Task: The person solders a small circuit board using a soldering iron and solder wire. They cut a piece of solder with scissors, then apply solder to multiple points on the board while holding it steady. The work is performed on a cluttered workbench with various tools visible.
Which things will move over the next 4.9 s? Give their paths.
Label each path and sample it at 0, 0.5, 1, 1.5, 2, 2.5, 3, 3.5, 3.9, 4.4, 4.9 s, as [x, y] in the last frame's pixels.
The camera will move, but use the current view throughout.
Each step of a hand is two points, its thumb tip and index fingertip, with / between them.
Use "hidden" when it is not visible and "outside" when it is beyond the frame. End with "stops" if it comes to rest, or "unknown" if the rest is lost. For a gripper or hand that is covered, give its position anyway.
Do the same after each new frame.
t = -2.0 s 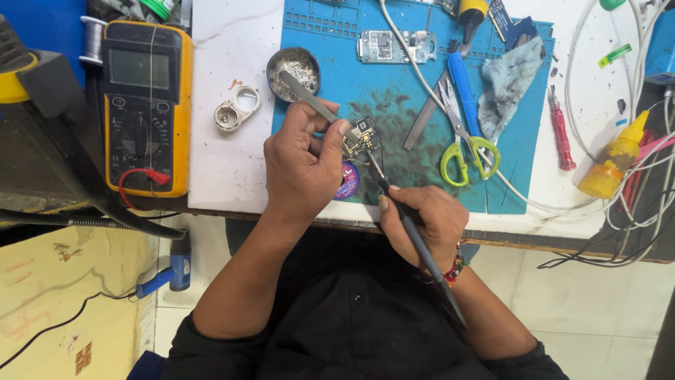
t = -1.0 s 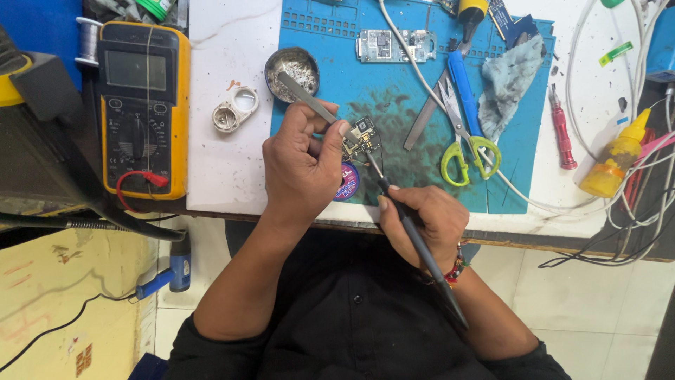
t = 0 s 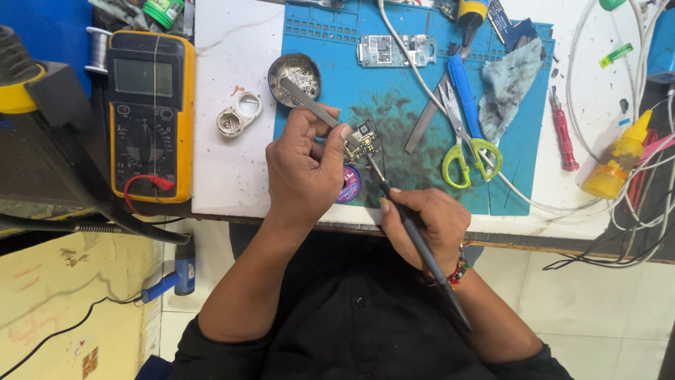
black soldering iron: [419, 243] [424, 242] [448, 255] [455, 240] [434, 238] stops
right hand: [388, 200]/[398, 192] [393, 202]/[404, 196] [413, 208]/[421, 200] [402, 191]/[410, 186] [386, 190]/[400, 187] stops

